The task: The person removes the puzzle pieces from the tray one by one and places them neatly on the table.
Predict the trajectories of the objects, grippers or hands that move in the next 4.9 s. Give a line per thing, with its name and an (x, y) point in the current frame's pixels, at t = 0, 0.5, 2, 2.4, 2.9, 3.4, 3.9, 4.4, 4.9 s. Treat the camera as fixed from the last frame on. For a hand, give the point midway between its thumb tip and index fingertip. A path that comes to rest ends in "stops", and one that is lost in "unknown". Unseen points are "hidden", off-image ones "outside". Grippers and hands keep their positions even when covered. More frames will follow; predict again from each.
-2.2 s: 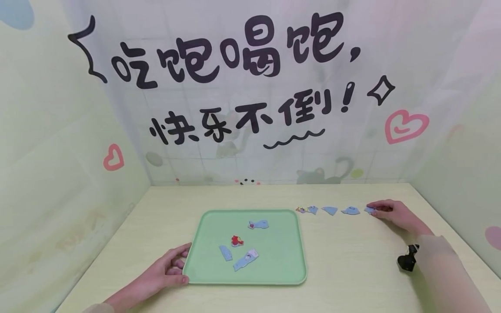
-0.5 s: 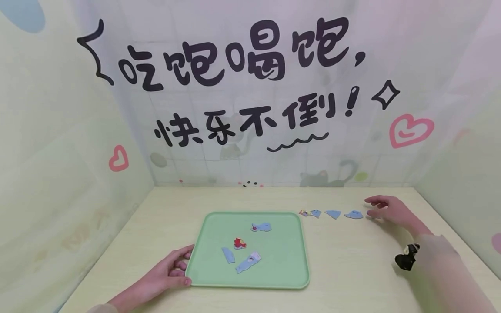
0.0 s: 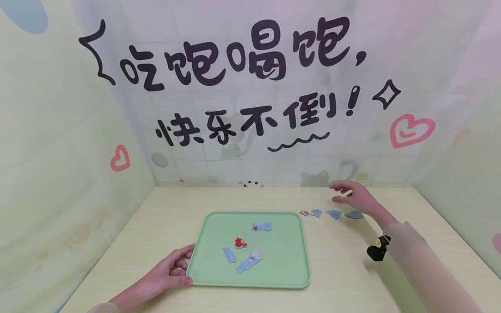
blue puzzle piece with a red spot: (262, 227) (262, 227) (262, 227) (261, 228) (264, 223) (273, 222) (290, 221) (309, 220) (318, 228)
right hand: (322, 193) (286, 194) (256, 227) (256, 228) (258, 223) (268, 221) (285, 221) (304, 222) (314, 228)

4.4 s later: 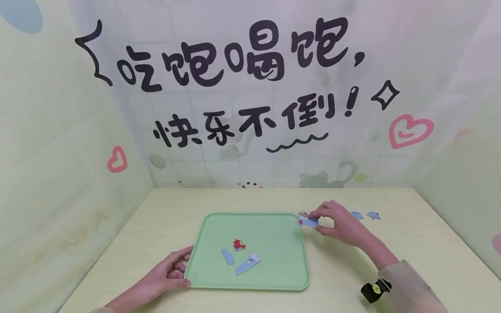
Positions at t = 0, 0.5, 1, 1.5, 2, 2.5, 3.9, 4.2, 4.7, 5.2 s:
blue puzzle piece with a red spot: (308, 222) (317, 229) (317, 234) stops
right hand: (303, 223) (313, 229) (312, 234) (311, 235) (310, 235) (310, 234) (298, 223) (278, 224) (249, 239) (239, 253)

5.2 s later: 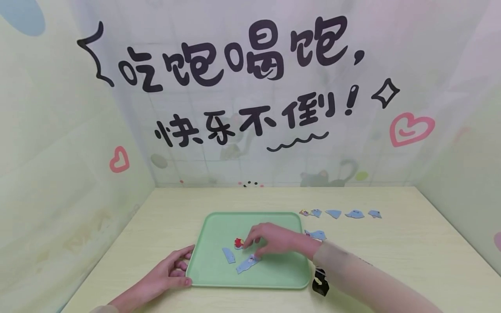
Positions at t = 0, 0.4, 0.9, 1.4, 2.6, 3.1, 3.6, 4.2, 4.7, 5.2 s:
long blue puzzle piece with a pale pink end: (248, 263) (248, 263) (248, 261) (252, 253) (289, 229) (319, 220) (337, 222) (343, 231) (343, 235) (344, 236)
right hand: (240, 252) (243, 258) (245, 257) (250, 251) (286, 229) (314, 220) (332, 222) (337, 230) stops

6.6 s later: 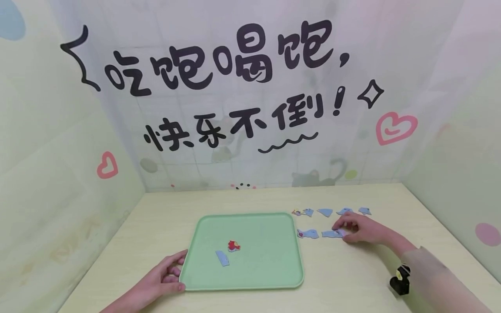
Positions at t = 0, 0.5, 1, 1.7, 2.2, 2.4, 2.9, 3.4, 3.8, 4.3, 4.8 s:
red cartoon puzzle piece: (233, 246) (233, 246) (233, 246) (233, 246) (233, 246) (233, 246) (232, 246) (234, 246) (244, 235) (258, 224) (281, 217)
right hand: (329, 233) (325, 224) (294, 208) (245, 216) (226, 232) (224, 239) (225, 246) (227, 244) (236, 234) (251, 223) (273, 216)

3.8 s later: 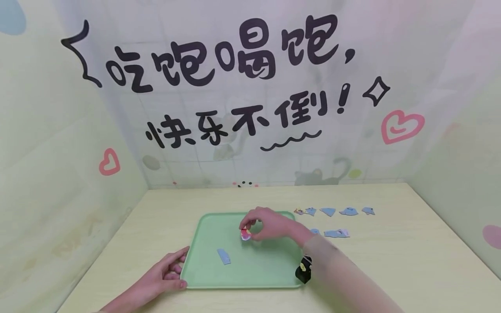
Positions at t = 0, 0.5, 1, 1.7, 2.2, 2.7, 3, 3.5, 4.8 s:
red cartoon puzzle piece: (246, 234) (260, 223) (284, 216) (318, 214) (343, 217) (359, 224) (360, 228) stops
right hand: (237, 233) (252, 222) (275, 216) (309, 214) (334, 218) (349, 223) (351, 228) (350, 229) (331, 216)

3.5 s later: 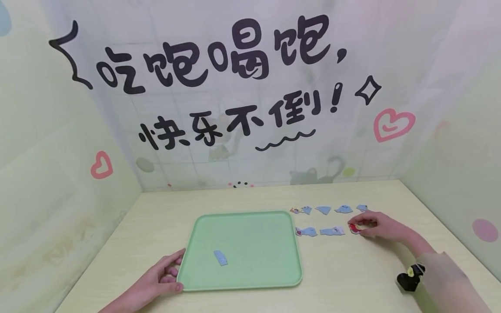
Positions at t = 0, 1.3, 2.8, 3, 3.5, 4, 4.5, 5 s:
plain blue oblong puzzle piece: (221, 257) (221, 257) (221, 257) (221, 257) (219, 257) (219, 259) (222, 257) (234, 247)
right hand: (344, 227) (326, 214) (223, 242) (220, 246) (211, 257) (211, 260) (217, 256) (227, 246)

